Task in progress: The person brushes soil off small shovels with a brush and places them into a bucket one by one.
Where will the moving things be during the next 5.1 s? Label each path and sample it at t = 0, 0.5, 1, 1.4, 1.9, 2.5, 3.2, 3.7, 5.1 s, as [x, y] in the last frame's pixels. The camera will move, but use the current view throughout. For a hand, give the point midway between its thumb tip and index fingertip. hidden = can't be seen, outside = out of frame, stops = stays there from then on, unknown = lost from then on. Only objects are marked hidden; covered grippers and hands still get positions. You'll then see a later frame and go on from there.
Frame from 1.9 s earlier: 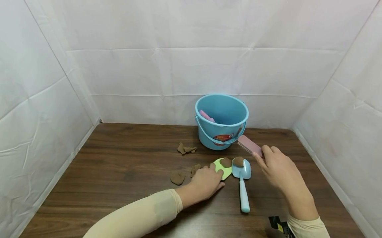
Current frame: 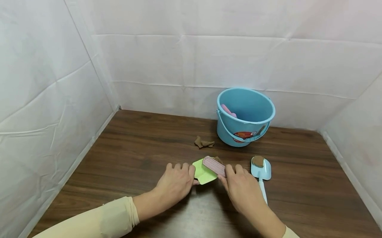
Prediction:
pink brush: [217, 168] [209, 168] [222, 160] [208, 169] [225, 155] [217, 160] [220, 157] [223, 156] [214, 153]
right hand: [225, 175] [220, 173] [229, 168] [219, 175] [231, 164] [224, 166] [228, 165] [231, 164] [223, 161]

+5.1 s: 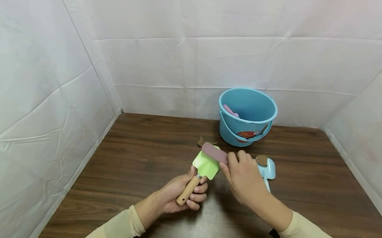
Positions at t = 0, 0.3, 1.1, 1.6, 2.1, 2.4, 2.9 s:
pink brush: [217, 154] [226, 146] [232, 143] [214, 157] [235, 142] [234, 144] [237, 145]
green shovel with wooden handle: [198, 176] [200, 175] [200, 171] [200, 171] [201, 172] [200, 171] [198, 165]
left hand: [199, 172] [199, 171] [198, 166] [199, 167] [199, 168] [199, 167] [198, 160]
right hand: [226, 162] [233, 156] [238, 154] [222, 165] [240, 152] [240, 154] [243, 155]

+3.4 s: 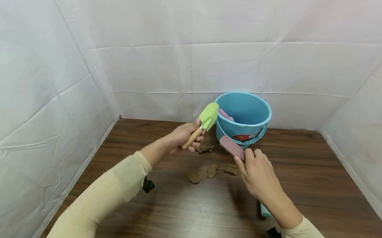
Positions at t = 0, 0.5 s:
pink brush: [235, 149] [243, 151]
green shovel with wooden handle: [202, 128] [226, 104]
left hand: [204, 126] [225, 111]
right hand: [240, 159] [249, 161]

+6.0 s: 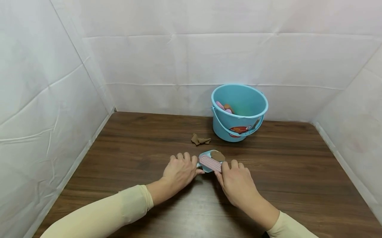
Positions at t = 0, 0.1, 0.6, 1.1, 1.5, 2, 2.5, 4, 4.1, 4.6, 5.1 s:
pink brush: [213, 164] [216, 163] [221, 155] [211, 161] [221, 154] [217, 157] [210, 161] [230, 151] [229, 150] [223, 150] [205, 163]
light blue shovel: [202, 165] [200, 164] [196, 164] [197, 164] [196, 165] [196, 164] [198, 165] [197, 164] [196, 161] [192, 165] [197, 170]
right hand: [222, 171] [223, 170] [229, 162] [219, 167] [228, 163] [227, 163] [221, 166] [238, 159] [238, 159] [231, 159] [215, 169]

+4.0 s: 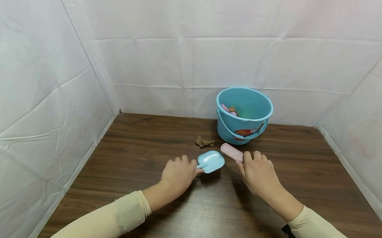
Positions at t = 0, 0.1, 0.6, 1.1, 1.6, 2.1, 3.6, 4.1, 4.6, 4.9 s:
pink brush: [235, 153] [234, 153] [228, 152] [210, 165] [227, 149] [213, 164] [215, 163] [230, 152] stops
light blue shovel: [202, 165] [200, 163] [197, 167] [202, 171] stops
left hand: [196, 169] [196, 168] [198, 167] [204, 170] [204, 173] [206, 173] [203, 174] [202, 176] unknown
right hand: [242, 162] [243, 161] [236, 161] [220, 171] [234, 158] [224, 171] [227, 171] [237, 162] [238, 162] [240, 161]

